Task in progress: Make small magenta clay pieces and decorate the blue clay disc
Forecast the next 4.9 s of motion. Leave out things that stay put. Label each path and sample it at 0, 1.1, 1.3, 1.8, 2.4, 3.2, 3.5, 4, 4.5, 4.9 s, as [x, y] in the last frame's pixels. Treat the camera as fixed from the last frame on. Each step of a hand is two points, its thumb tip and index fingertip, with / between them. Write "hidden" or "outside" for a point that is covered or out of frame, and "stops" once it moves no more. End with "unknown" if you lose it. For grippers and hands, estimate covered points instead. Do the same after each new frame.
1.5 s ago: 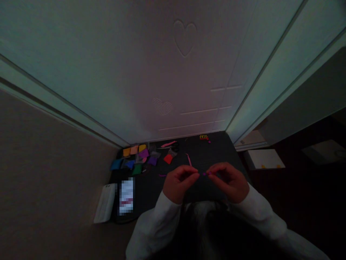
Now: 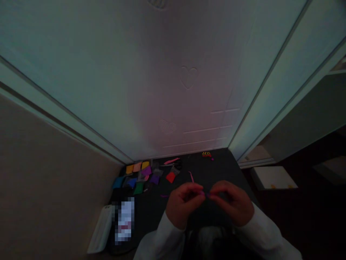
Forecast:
small magenta clay piece: [207, 194] [212, 192] [213, 192] [209, 201] [207, 200] [213, 197] [213, 197] [209, 198] [210, 198] [212, 197]
left hand: [203, 198]/[202, 191] [200, 196]/[202, 192] [201, 197]/[203, 193] [206, 201]/[210, 198] [206, 199]/[208, 202] [202, 205]/[197, 202] [203, 205]/[198, 202] [207, 202]/[209, 197] [202, 197]/[203, 197] [198, 195]/[201, 189]
right hand: [214, 200]/[213, 195] [220, 196]/[218, 198] [218, 197]/[215, 192] [214, 209]/[210, 200] [212, 208]/[207, 200] [219, 204]/[216, 197] [218, 204]/[215, 198] [215, 208]/[211, 201] [216, 206]/[212, 199] [218, 204]/[214, 198]

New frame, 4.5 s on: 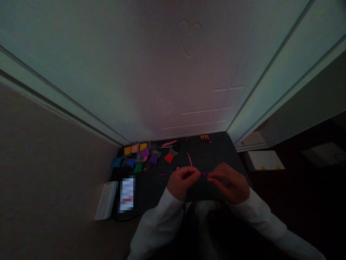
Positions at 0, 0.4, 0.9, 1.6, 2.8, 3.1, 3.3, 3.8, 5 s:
small magenta clay piece: [207, 176] [209, 174] [209, 171] [213, 173] [213, 171] [213, 170] [214, 170] [216, 169] hidden
left hand: [199, 175]/[200, 174] [195, 172]/[198, 167] [195, 174]/[194, 166] [172, 170]/[172, 165] [164, 169]/[163, 167] [168, 171]/[165, 167] [165, 168]/[165, 169] [168, 170]/[167, 169] [168, 168]/[170, 170]
right hand: [212, 182]/[209, 176] [214, 181]/[211, 175] [215, 177]/[211, 171] [216, 176]/[217, 173] [222, 170]/[220, 173] [220, 171]/[217, 169] [222, 170]/[220, 174] [220, 172]/[218, 168] [226, 169]/[221, 171]

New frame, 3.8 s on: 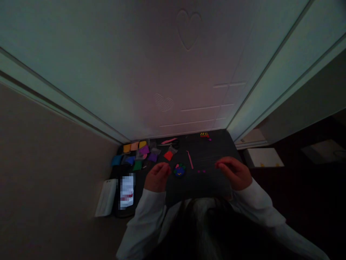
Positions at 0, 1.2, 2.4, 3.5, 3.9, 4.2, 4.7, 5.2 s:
left hand: [168, 166]/[166, 165] [167, 164]/[169, 166] [178, 169]/[181, 167] [183, 176]/[184, 170] stops

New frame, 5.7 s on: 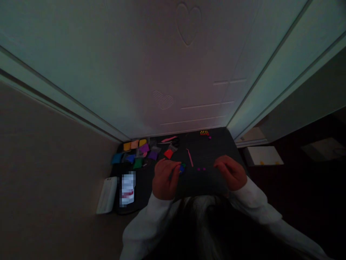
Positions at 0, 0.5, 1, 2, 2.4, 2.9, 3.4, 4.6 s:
small magenta clay piece: [213, 161] [212, 160] [212, 164] [211, 166] [214, 166] [207, 166] [200, 166] [208, 168]
left hand: [178, 171]/[180, 164] [175, 169]/[177, 162] [179, 170]/[179, 165] [181, 172]/[181, 168] [178, 171]/[177, 167] [150, 178]/[148, 180] unknown
right hand: [220, 167]/[215, 168] [218, 166]/[212, 159] [216, 167]/[213, 163] [215, 169]/[214, 165] [217, 169]/[216, 169] [209, 169]/[208, 166] [202, 169]/[202, 166] [211, 171]/[209, 168]

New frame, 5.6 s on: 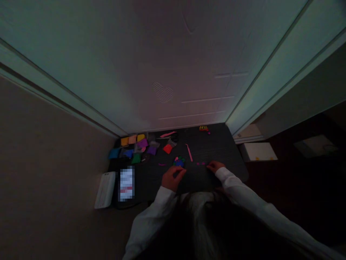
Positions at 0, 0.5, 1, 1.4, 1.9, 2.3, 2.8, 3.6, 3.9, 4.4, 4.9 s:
left hand: [185, 171]/[184, 171] [185, 172]/[184, 175] [186, 174]/[185, 175] [185, 175]/[184, 176] [185, 175]/[184, 176] [184, 175]/[183, 176] [184, 175]/[183, 176] [185, 175]/[183, 176] [184, 175]/[183, 176] [184, 176]/[183, 176] [197, 170]/[196, 173]

